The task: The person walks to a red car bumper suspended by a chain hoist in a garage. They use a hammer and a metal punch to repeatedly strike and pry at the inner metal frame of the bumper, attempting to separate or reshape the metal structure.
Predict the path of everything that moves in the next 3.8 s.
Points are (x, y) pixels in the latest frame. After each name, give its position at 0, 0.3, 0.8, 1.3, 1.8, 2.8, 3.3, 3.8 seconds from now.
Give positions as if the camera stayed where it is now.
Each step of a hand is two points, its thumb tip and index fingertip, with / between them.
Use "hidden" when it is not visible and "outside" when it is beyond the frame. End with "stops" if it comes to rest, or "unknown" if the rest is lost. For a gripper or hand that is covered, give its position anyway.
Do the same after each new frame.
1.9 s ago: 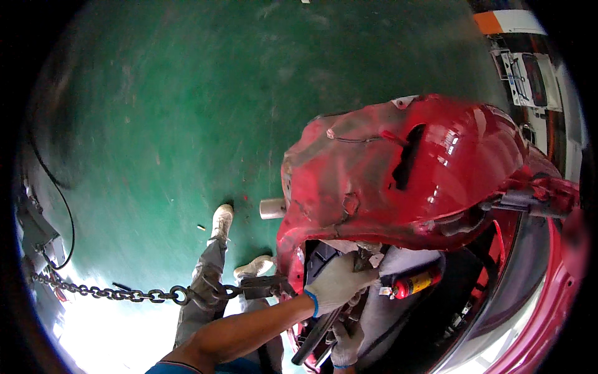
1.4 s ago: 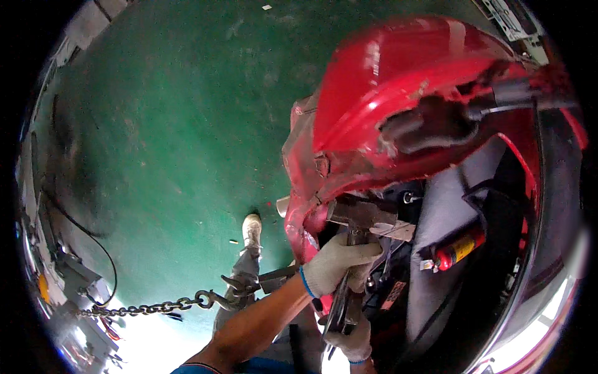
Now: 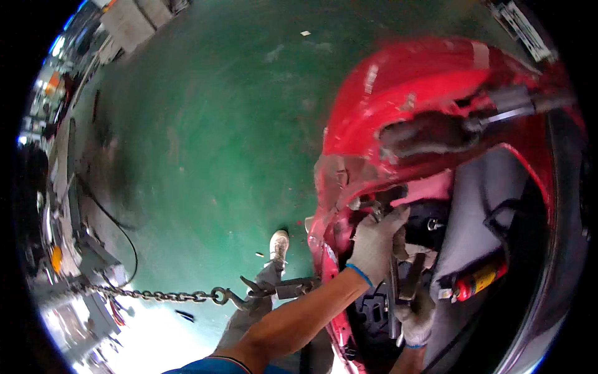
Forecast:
short sledgehammer with blocky head: (388, 238) (380, 214) (390, 215) (391, 216) (395, 220) (393, 221) (389, 222) (389, 252)
body hammer with slim chisel head: (407, 295) (372, 324) (357, 254) (331, 274) (342, 266) (316, 291) (352, 266) (340, 292)
left hand: (403, 207)/(400, 220) (403, 205)/(400, 221) (410, 203)/(405, 215) (412, 210)/(406, 217) (415, 213)/(412, 220) (413, 222)/(411, 218) (409, 218)/(408, 223) (409, 253)/(408, 257)
right hand: (394, 307)/(405, 292) (374, 328)/(376, 306) (356, 276)/(376, 250) (333, 282)/(354, 260) (334, 298)/(343, 277) (326, 294)/(344, 276) (349, 288)/(369, 272) (326, 319)/(341, 295)

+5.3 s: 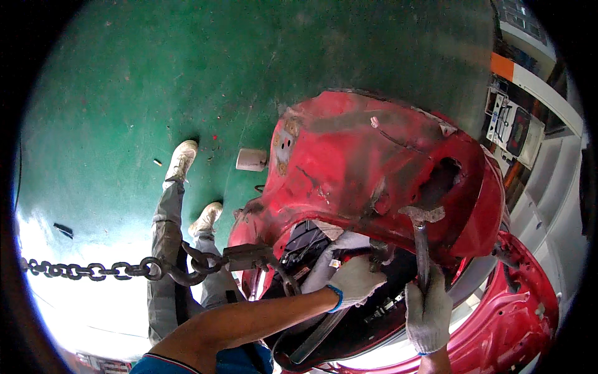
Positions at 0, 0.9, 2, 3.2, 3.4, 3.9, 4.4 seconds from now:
short sledgehammer with blocky head: (353, 290) (330, 291) (355, 259) (339, 285) (338, 287) (343, 284) (343, 285)
body hammer with slim chisel head: (421, 257) (375, 255) (359, 261) (468, 245) (432, 257) (483, 242) (484, 284)
left hand: (385, 275)/(378, 282) (372, 273)/(366, 267) (374, 274)/(366, 277) (376, 274)/(369, 271) (375, 271)/(367, 267) (374, 271)/(371, 270) (377, 276)/(373, 266)
right hand: (415, 283)/(427, 262) (355, 301)/(353, 278) (339, 292)/(328, 287) (431, 301)/(441, 264) (425, 293)/(436, 264) (434, 299)/(447, 268) (420, 313)/(430, 298)

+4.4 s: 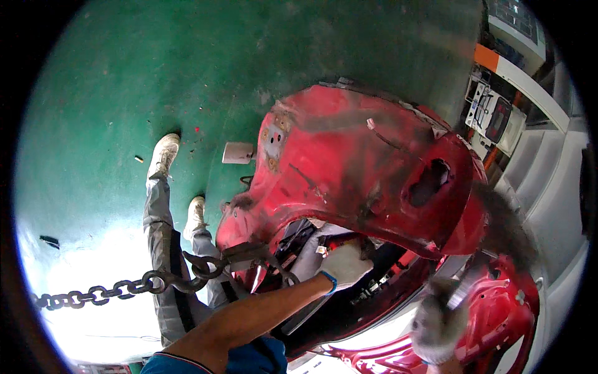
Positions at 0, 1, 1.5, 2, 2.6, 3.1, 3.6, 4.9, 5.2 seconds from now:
short sledgehammer with blocky head: (338, 276) (341, 278) (340, 274) (340, 273) (336, 273) (336, 274) (327, 276) (256, 270) (265, 278)
body hammer with slim chisel head: (469, 276) (400, 257) (421, 251) (497, 289) (403, 254) (448, 284) (377, 261) (334, 251) (330, 268)
left hand: (370, 265)/(364, 257) (371, 263)/(362, 261) (367, 261)/(356, 259) (364, 263)/(357, 258) (363, 261)/(357, 258) (365, 262)/(356, 256) (361, 259)/(349, 251) (292, 261)/(282, 257) (294, 266)/(285, 263)
right hand: (416, 301)/(423, 288) (410, 289)/(396, 296) (415, 288)/(393, 298) (426, 299)/(403, 308) (399, 291)/(378, 306) (408, 297)/(387, 306) (366, 307)/(363, 304) (337, 305)/(327, 288) (320, 298)/(315, 292)

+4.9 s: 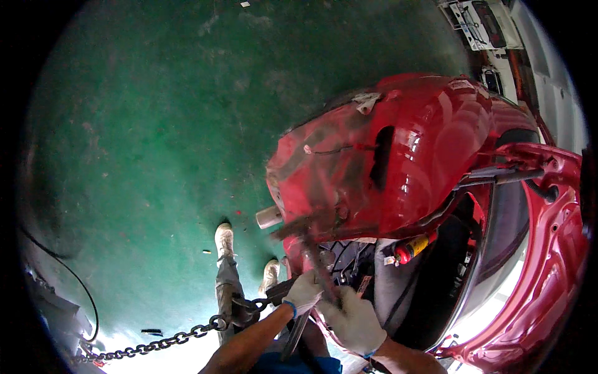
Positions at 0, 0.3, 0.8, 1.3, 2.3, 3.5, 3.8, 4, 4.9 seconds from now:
short sledgehammer with blocky head: (305, 304) (310, 308) (271, 318) (308, 324) (362, 338) (468, 291) (365, 216) (332, 206) (280, 173)
body hammer with slim chisel head: (320, 271) (343, 286) (273, 320) (295, 347) (325, 268) (351, 260) (354, 258) (354, 260) (349, 259)
left hand: (334, 289)/(326, 289) (332, 293)/(327, 292) (288, 319)/(282, 298) (305, 343)/(304, 333) (335, 274)/(328, 276) (358, 278)/(349, 277) (358, 276)/(348, 275) (361, 281)/(357, 282) (356, 276)/(345, 273)
right hand: (323, 313)/(333, 302) (332, 312)/(339, 309) (301, 341)/(296, 323) (305, 317)/(291, 313) (357, 331)/(355, 328) (428, 327)/(434, 289) (385, 256)/(381, 206) (363, 227)/(363, 197) (325, 197)/(329, 171)

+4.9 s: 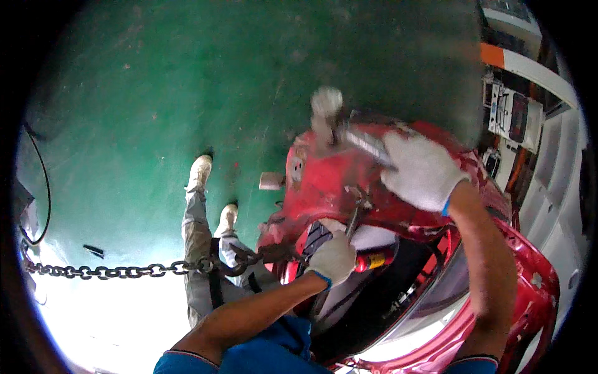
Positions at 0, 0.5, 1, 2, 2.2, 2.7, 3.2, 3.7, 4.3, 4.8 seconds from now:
short sledgehammer with blocky head: (360, 140) (380, 104) (372, 211) (377, 114) (431, 51) (366, 80) (476, 65) (370, 119) (285, 297) (267, 337)
body hammer with slim chisel head: (349, 232) (351, 234) (352, 236) (353, 233) (351, 233) (351, 230) (349, 228) (306, 221) (283, 295) (268, 290)
left hand: (352, 247)/(342, 243) (351, 254)/(344, 253) (362, 250)/(351, 246) (352, 252)/(338, 246) (350, 249)/(336, 244) (350, 253)/(338, 246) (347, 252)/(336, 243) (309, 246)/(302, 238) (290, 316)/(281, 288) (277, 342)/(264, 318)
right hand: (391, 172)/(396, 156) (412, 158)/(417, 127) (397, 210)/(395, 206) (428, 154)/(430, 129) (424, 121)/(431, 103) (412, 134)/(416, 109) (430, 115)/(440, 95) (396, 205)/(414, 172) (288, 328)/(289, 314) (269, 303)/(256, 297)

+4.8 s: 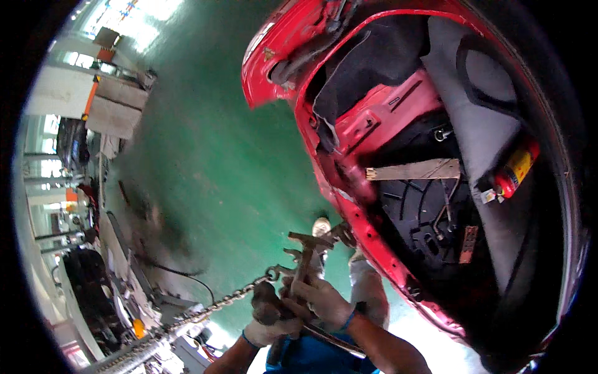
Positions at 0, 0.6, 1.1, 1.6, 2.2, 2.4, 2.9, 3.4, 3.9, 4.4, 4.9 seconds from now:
short sledgehammer with blocky head: (290, 323) (233, 216) (272, 189) (269, 188) (270, 186) (267, 189) (242, 237) (249, 240) (247, 242) (266, 223) (292, 206)
body hammer with slim chisel head: (302, 273) (350, 216) (340, 208) (338, 211) (305, 208) (307, 222) (387, 204) (368, 188) (405, 180) (380, 207) (339, 219)
left hand: (293, 327)/(301, 305) (249, 200)/(249, 206) (293, 179)/(289, 182) (291, 178)/(288, 181) (287, 179)/(287, 181) (282, 180)/(283, 182) (251, 224)/(250, 229) (260, 229)/(259, 235) (258, 233)/(259, 237) (281, 214)/(280, 217) (309, 195)/(309, 199)
right hand: (300, 285)/(293, 284) (342, 217)/(333, 219) (326, 209)/(319, 208) (316, 206)/(311, 206) (295, 209)/(291, 213) (293, 229)/(290, 232) (388, 216)/(394, 193) (364, 207)/(372, 181) (389, 192)/(395, 172) (353, 233)/(368, 213) (317, 236)/(332, 222)

